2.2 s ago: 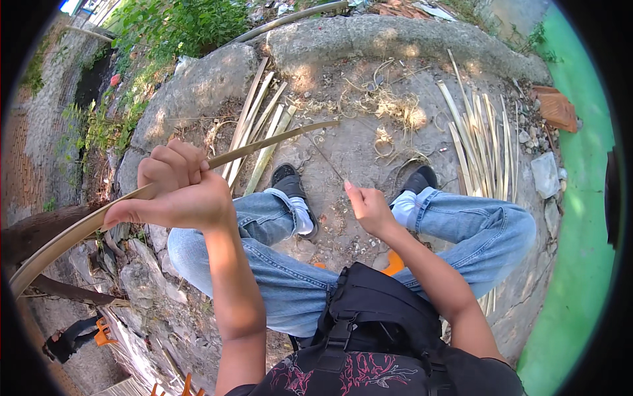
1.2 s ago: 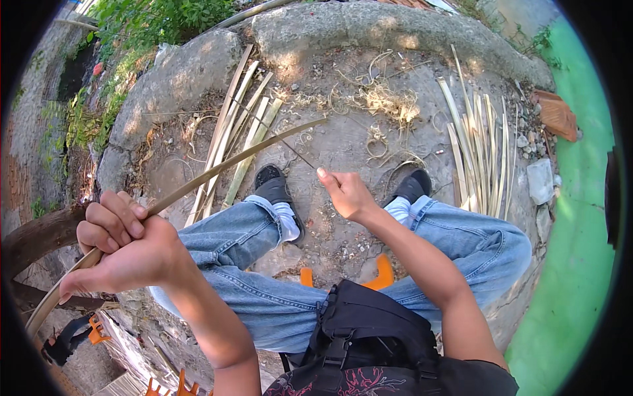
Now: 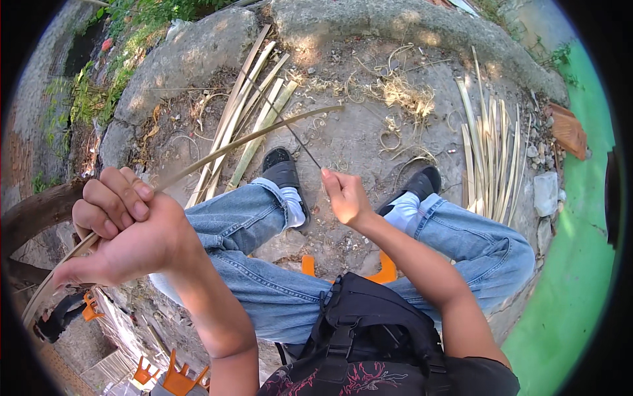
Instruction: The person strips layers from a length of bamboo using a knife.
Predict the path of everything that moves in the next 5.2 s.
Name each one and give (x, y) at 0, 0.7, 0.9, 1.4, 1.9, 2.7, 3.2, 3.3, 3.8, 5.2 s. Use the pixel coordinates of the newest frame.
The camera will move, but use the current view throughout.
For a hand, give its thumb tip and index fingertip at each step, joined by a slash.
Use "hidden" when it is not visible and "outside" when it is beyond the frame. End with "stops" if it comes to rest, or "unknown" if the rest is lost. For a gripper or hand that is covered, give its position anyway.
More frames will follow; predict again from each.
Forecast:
long bamboo strip: (166, 184) (163, 185) (175, 171) (175, 176) (162, 179) (162, 177) (158, 168) (157, 172) (115, 240) (144, 203)
long knife with wooden handle: (293, 134) (304, 140) (331, 135) (333, 139) (307, 134) (349, 132) (296, 129) (281, 135) (311, 161) (357, 154)
left hand: (61, 291)/(109, 226) (62, 285)/(110, 228) (60, 275)/(115, 215) (61, 271)/(115, 212) (57, 283)/(108, 224) (56, 271)/(105, 213) (47, 226)/(104, 190) (49, 221)/(107, 191) (43, 225)/(103, 207) (32, 216)/(74, 231)
right hand: (327, 169)/(337, 191) (333, 165)/(339, 185) (339, 156)/(345, 175) (339, 155)/(346, 174) (328, 150)/(337, 170) (357, 143)/(362, 161) (325, 160)/(335, 184) (317, 171)/(328, 198) (354, 221)/(355, 243) (366, 176)/(371, 196)

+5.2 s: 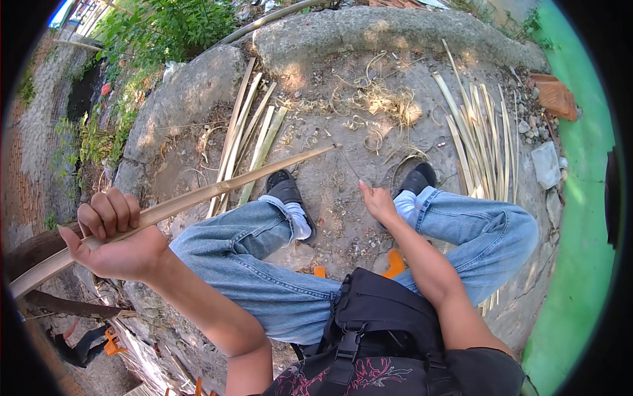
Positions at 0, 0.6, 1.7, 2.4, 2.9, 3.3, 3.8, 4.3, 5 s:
long bamboo strip: (158, 212) (147, 223) outside (336, 81) (194, 218) (161, 284) (180, 274) (195, 259) (189, 246)
long knife with wooden handle: (348, 162) (341, 173) (384, 5) (493, 79) (320, 122) (304, 172) (298, 182) (287, 189) (289, 179)
left hand: (64, 222)/(100, 235) (60, 249)/(99, 244) (173, 117)/(202, 100) (265, 129)/(279, 117) (114, 225)/(152, 236) (78, 325)/(121, 330) (92, 326)/(142, 317) (99, 313)/(150, 301) (99, 307)/(148, 295)
right hand: (359, 181)/(369, 199) (353, 186)/(362, 203) (314, 102)/(338, 110) (405, 57)/(427, 82) (338, 174)/(354, 191) (349, 226)/(361, 244) (349, 234)/(365, 251) (330, 234)/(343, 248) (333, 215)/(344, 231)

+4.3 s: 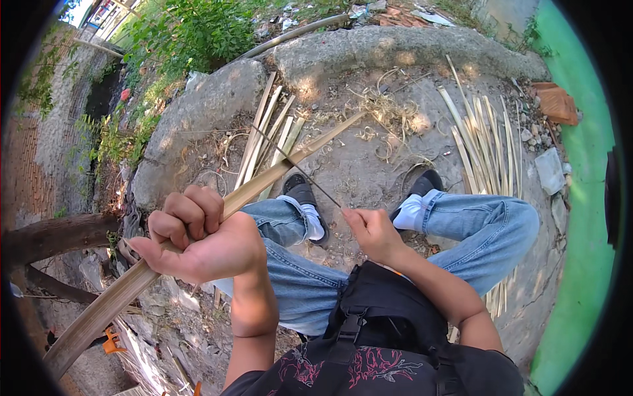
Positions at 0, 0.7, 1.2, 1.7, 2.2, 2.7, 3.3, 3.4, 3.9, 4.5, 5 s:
long bamboo strip: (231, 203) (225, 197) (223, 197) (238, 189) (217, 198) (194, 233) (207, 220) (227, 206) (239, 187) (221, 184) (210, 186)
long knife with wooden handle: (307, 176) (308, 172) (326, 159) (333, 161) (308, 167) (353, 163) (306, 183) (303, 187) (312, 188) (329, 181) (314, 177)
left hand: (126, 240)/(180, 241) (126, 238)/(178, 238) (119, 234)/(170, 235) (127, 234)/(182, 234) (110, 239)/(160, 240) (49, 334)/(85, 334) (123, 242)/(164, 214) (133, 221)/(179, 218) (138, 195)/(187, 209) (132, 186)/(175, 197) (143, 182)/(176, 193)
right hand: (343, 215)/(355, 234) (347, 204)/(356, 222) (352, 194)/(362, 216) (349, 186)/(363, 206) (348, 192)/(360, 215) (372, 184)/(381, 207) (346, 216)/(358, 238) (343, 221)/(356, 242) (338, 217)/(352, 240) (349, 201)/(361, 221) (343, 207)/(353, 222)

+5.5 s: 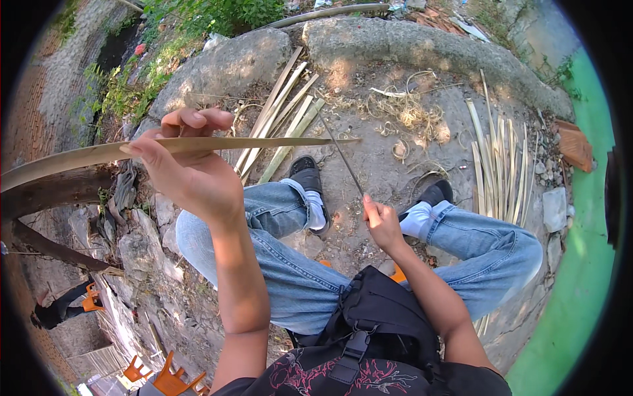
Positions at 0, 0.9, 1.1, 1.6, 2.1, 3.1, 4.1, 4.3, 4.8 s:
long bamboo strip: (193, 145) (234, 145) (235, 146) (228, 145) (236, 146) (229, 142) (229, 134) (228, 138) (251, 144)
long knife with wooden handle: (345, 161) (331, 158) (350, 158) (315, 154) (353, 163) (359, 156) (370, 148) (358, 144) (352, 157)
left hand: (124, 157)/(173, 126) (106, 189)/(176, 156) (109, 188)/(177, 156) (102, 194)/(170, 158) (109, 187)/(173, 153) (103, 181)/(168, 151) (102, 175)/(165, 145) (105, 176)/(171, 147) (124, 157)/(192, 149)
right hand: (366, 195)/(368, 220) (360, 191)/(367, 219) (363, 185)/(369, 213) (348, 190)/(354, 217) (360, 188)/(365, 214) (365, 175)/(370, 200) (376, 168)/(383, 187) (371, 162)/(381, 185) (370, 174)/(379, 201)

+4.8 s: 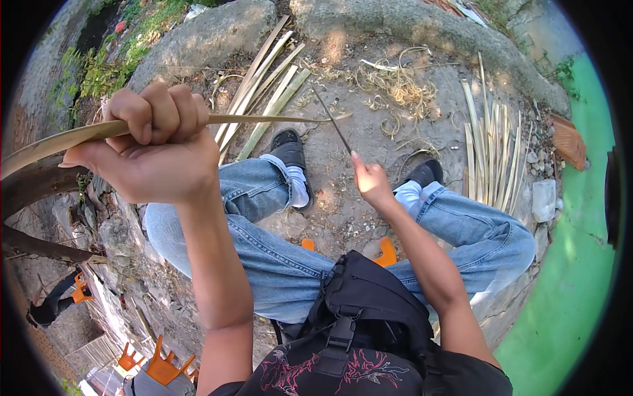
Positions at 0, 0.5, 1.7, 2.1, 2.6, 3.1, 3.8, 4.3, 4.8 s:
long bamboo strip: (213, 119) (201, 119) (202, 107) (202, 104) (206, 105) (193, 98) (178, 75) (180, 91) (183, 110)
long knife with wooden handle: (336, 127) (313, 131) (336, 133) (335, 126) (343, 130) (339, 128) (352, 113) (345, 126) (366, 140)
left hand: (68, 155)/(143, 131) (50, 142)/(130, 139) (75, 102)/(129, 122) (76, 94)/(128, 112) (81, 89)/(134, 107) (68, 86)/(120, 110) (62, 104)/(127, 39) (69, 129)/(125, 65) (64, 150)/(125, 108)
right hand: (356, 146)/(365, 175) (344, 174)/(353, 202) (349, 161)/(352, 185) (349, 157)/(353, 179) (355, 154)/(360, 174) (359, 153)/(363, 170) (366, 133)/(368, 161) (364, 157)/(367, 183) (375, 152)/(379, 170)

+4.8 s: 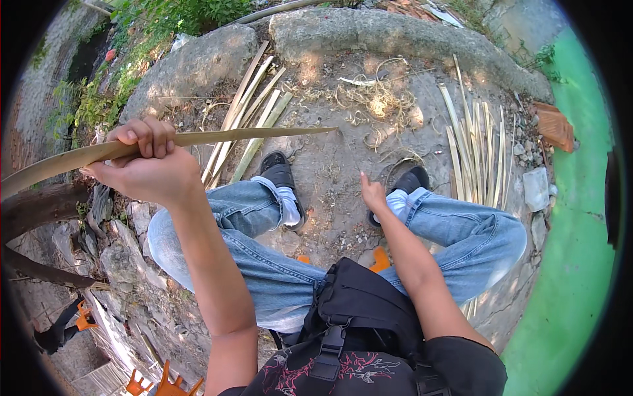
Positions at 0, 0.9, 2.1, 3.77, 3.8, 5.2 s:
long bamboo strip: (182, 139) (184, 137) (202, 130) (191, 133) (185, 135) (167, 156)
long knife with wooden handle: (353, 158) (252, 132) (336, 141) (345, 155) (345, 154) (345, 170)
left hand: (79, 169)/(133, 137) (81, 188)/(130, 147) (84, 167)/(143, 137) (69, 180)/(126, 131) (66, 178)/(121, 130) (67, 193)/(113, 140)
right hand: (361, 169)/(367, 186) (293, 166)/(306, 196) (346, 161)/(350, 184) (350, 170)/(351, 187) (350, 170)/(351, 187) (355, 187)/(357, 207)

